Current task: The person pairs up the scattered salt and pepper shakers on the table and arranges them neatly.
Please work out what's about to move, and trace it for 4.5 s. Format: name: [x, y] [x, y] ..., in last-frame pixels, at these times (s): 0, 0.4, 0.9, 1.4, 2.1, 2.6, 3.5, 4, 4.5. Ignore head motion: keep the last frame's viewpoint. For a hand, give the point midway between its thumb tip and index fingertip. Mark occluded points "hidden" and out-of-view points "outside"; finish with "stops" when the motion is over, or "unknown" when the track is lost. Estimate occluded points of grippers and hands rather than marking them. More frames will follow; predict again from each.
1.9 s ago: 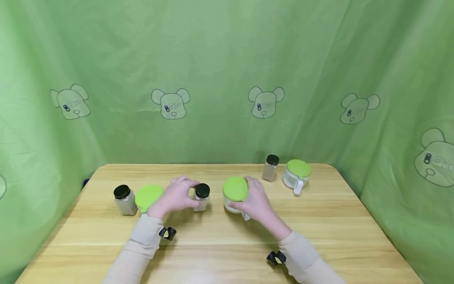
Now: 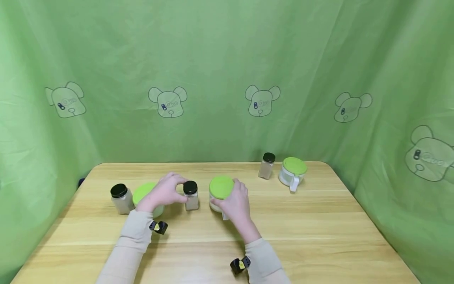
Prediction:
seasoning pot with green lid: [221, 194] [219, 195] [214, 196] stops
left hand: [200, 189] [199, 189] [198, 190] [198, 190] [198, 191] [198, 190] [199, 185] [201, 180] [214, 182]
right hand: [233, 189] [231, 190] [226, 190] [224, 191] [224, 192] [224, 192] [226, 186] [233, 180] [249, 179]

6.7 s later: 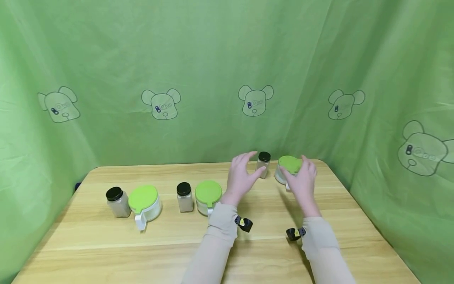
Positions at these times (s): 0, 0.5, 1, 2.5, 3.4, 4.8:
seasoning pot with green lid: [288, 170] [288, 170] [288, 170] [288, 170] [287, 171] [284, 179]
right hand: [302, 160] [302, 160] [301, 162] [300, 165] [298, 166] [295, 173]

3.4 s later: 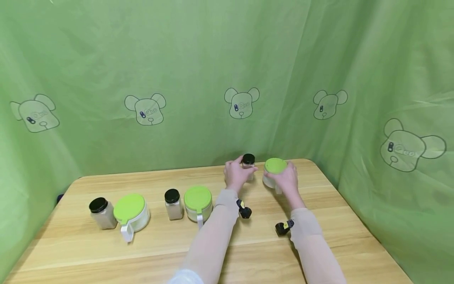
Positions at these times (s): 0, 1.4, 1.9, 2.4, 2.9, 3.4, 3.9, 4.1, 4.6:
glass shaker with black cap: [248, 167] [246, 174] [247, 177] [247, 181] [247, 184] [245, 187] [245, 190] [245, 192] [245, 195]
seasoning pot with green lid: [275, 173] [272, 181] [273, 184] [273, 187] [274, 189] [272, 189] [270, 191] stops
left hand: [261, 161] [259, 168] [261, 171] [261, 175] [261, 179] [259, 180] [261, 186] [260, 187] [260, 190]
right hand: [287, 167] [284, 174] [285, 178] [285, 179] [285, 182] [284, 183] [282, 184] stops

